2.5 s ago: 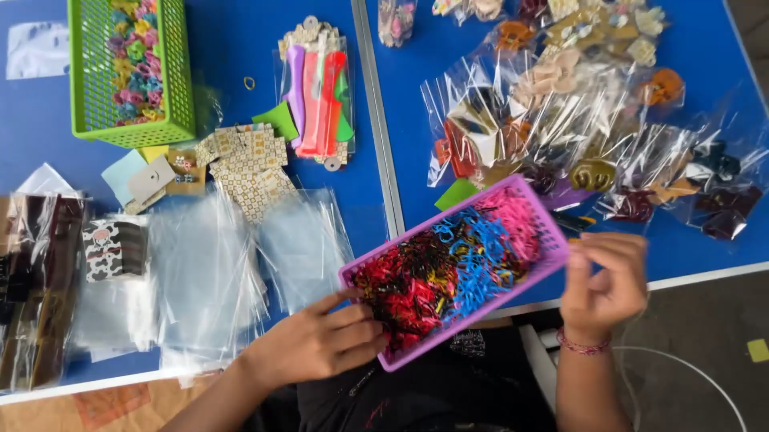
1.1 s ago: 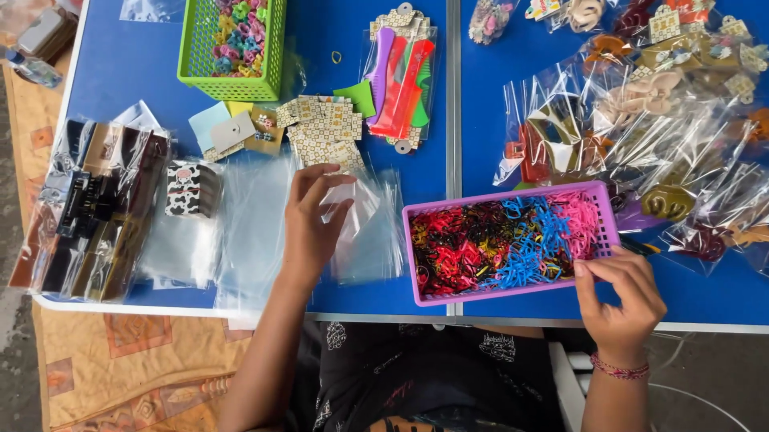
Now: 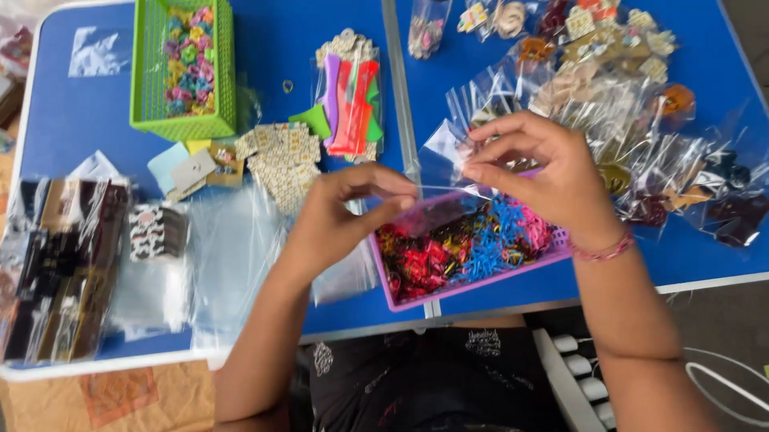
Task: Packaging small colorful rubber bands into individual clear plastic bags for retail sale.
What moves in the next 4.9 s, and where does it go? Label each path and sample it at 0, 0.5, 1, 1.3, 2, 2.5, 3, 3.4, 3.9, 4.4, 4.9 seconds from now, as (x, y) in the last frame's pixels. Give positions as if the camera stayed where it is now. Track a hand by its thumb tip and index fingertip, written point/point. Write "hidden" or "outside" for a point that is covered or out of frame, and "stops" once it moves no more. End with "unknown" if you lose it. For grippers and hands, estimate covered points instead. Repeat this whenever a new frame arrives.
small clear plastic bag: (435, 206) (444, 205) (454, 214) (431, 218) (429, 229) (477, 315) (429, 250) (421, 263) (427, 264) (422, 262) (415, 268)
left hand: (417, 206)/(419, 188) (466, 174)/(470, 164) (429, 215)/(437, 220) (428, 187)/(441, 180) (424, 188)/(422, 178) (413, 249)/(418, 225) (425, 229)/(422, 207) (433, 242)/(430, 213) (432, 241)/(438, 218) (429, 242)/(433, 214) (395, 213)/(395, 217)
right hand: (467, 174)/(471, 136) (495, 180)/(484, 150) (505, 200)/(488, 189) (466, 214)/(451, 128) (451, 209)/(435, 165) (514, 271)/(513, 264) (459, 233)/(470, 210) (451, 220)/(455, 205) (447, 228)/(449, 220) (457, 230)/(429, 214) (499, 218)/(487, 194)

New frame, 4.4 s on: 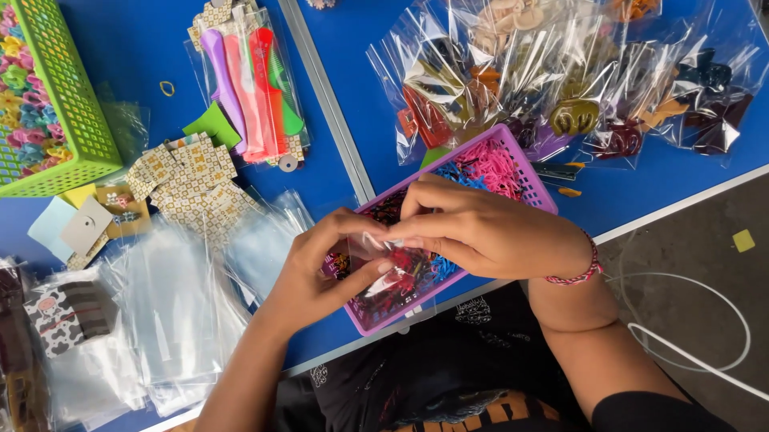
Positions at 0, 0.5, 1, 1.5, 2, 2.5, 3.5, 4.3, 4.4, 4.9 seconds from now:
small clear plastic bag: (390, 274) (383, 282) (361, 279) (395, 280) (397, 282) (391, 284) (389, 288) (395, 289) (397, 287) (409, 270)
pinch of blue rubber bands: hidden hidden hidden (448, 211) (452, 201) (447, 203) (440, 211) (396, 238) (399, 246) (414, 232)
left hand: (389, 264)/(384, 233) (338, 247)/(340, 250) (317, 235)/(319, 238) (366, 247)/(379, 248) (370, 246)/(385, 248) (370, 247)/(381, 250) (371, 246)/(379, 249) (376, 250)/(398, 243) (378, 245)/(401, 239) (396, 242)/(406, 217)
right hand: (417, 243)/(380, 235) (463, 220)/(443, 194) (454, 239)/(446, 221) (468, 208)/(452, 199) (472, 197)/(457, 182) (461, 204)/(454, 189) (454, 214)/(439, 196) (406, 230)/(401, 236) (409, 238)/(406, 241) (422, 224)/(423, 227)

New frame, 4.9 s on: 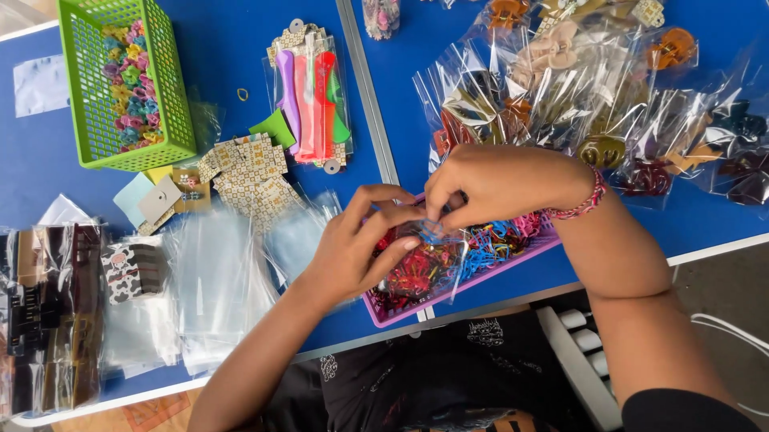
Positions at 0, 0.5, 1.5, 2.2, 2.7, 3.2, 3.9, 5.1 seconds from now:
small clear plastic bag: (421, 266) (410, 217) (426, 233) (432, 229) (429, 224) (401, 221) (374, 230) (395, 235)
left hand: (412, 238)/(423, 216) (389, 198)/(384, 155) (432, 248)/(425, 170) (440, 248)/(436, 179) (427, 244)/(421, 181) (417, 236)/(398, 188) (402, 253)/(379, 183) (415, 260)/(392, 193)
right hand: (438, 229)/(439, 231) (438, 177)/(425, 184) (462, 224)/(423, 243) (456, 240)/(472, 257) (442, 231)/(441, 253) (449, 228)/(411, 224) (432, 245)/(444, 258) (450, 235)/(422, 215)

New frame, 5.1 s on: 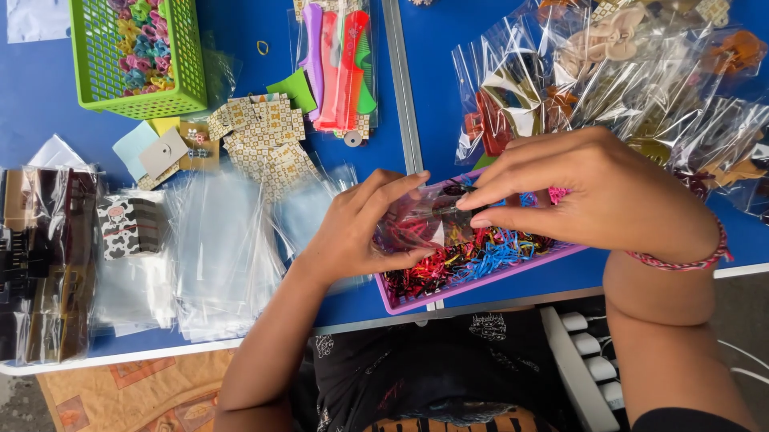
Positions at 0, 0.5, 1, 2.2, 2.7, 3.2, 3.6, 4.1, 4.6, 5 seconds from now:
small clear plastic bag: (418, 222) (411, 221) (419, 227) (383, 223) (418, 223) (419, 224) (395, 225) (412, 229) stops
pinch of blue rubber bands: hidden hidden hidden hidden (485, 210) (458, 215) (430, 214) (450, 219) (456, 218) (447, 224)
left hand: (435, 251)/(422, 176) (428, 252)/(410, 175) (431, 257)/(422, 183) (406, 270)/(381, 161) (425, 263)/(417, 174) (428, 264)/(420, 180) (408, 275)/(391, 171) (424, 264)/(418, 180) (427, 269)/(421, 184) (430, 272)/(424, 188)
right hand: (487, 230)/(460, 205) (479, 231)/(472, 201) (507, 213)/(490, 210) (466, 233)/(460, 198) (495, 209)/(481, 207) (466, 228)/(446, 211) (492, 215)/(478, 188) (483, 211)/(477, 215) (493, 223)/(469, 202) (478, 239)/(461, 217)

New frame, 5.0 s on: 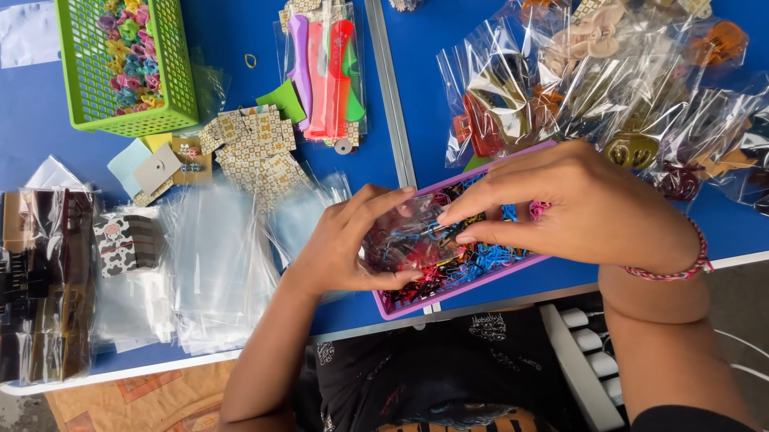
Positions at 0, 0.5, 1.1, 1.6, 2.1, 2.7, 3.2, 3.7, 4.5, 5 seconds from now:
small clear plastic bag: (406, 236) (407, 240) (406, 238) (395, 232) (411, 235) (418, 242) (406, 235) (422, 254) (384, 235) (417, 249)
pinch of blue rubber bands: (433, 229) (450, 224) (422, 242) (412, 235) hidden hidden hidden hidden hidden hidden
yellow rubber band: hidden hidden hidden hidden hidden (462, 225) (429, 233) (403, 236) (363, 241) (395, 249)
left hand: (422, 276)/(412, 193) (421, 278)/(411, 195) (421, 279)/(407, 195) (412, 266)/(394, 184) (417, 273)/(410, 195) (431, 277)/(425, 200) (417, 275)/(409, 192) (429, 286)/(424, 212) (393, 282)/(368, 177) (425, 281)/(423, 203)
right hand: (464, 243)/(445, 222) (467, 231)/(446, 212) (479, 212)/(468, 202) (464, 231)/(459, 216) (482, 211)/(467, 200) (466, 246)/(471, 226) (499, 229)/(481, 212) (493, 232)/(489, 218) (463, 256)/(457, 230) (479, 225)/(469, 217)

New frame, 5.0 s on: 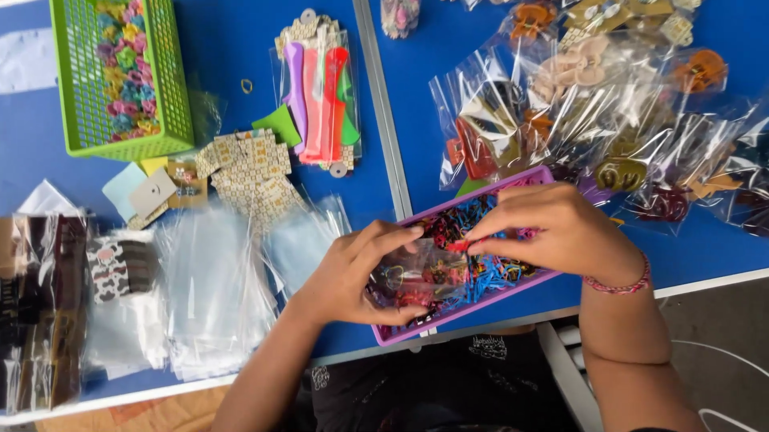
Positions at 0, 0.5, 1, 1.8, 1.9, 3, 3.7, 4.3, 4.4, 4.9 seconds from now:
yellow rubber band: (394, 276) (396, 278) (395, 278) (389, 273) (390, 273) (378, 266) (388, 273) (380, 269) (380, 270) (388, 274)
pinch of yellow and pink rubber bands: hidden hidden hidden hidden hidden hidden hidden (463, 260) (469, 255) (446, 257)
left hand: (424, 307)/(421, 230) (424, 309)/(423, 233) (425, 311)/(424, 234) (422, 304)/(416, 222) (422, 305)/(417, 222) (420, 300)/(411, 215) (431, 307)/(430, 223) (422, 303)/(413, 217) (423, 304)/(414, 218) (430, 304)/(427, 223)
right hand: (477, 251)/(467, 243) (467, 245)/(457, 245) (460, 279)/(460, 280) (483, 242)/(474, 246) (485, 236)/(476, 242) (465, 258)/(467, 258) (456, 268)/(461, 259) (472, 256)/(468, 260) (474, 252)/(467, 257) (450, 267)/(458, 264)

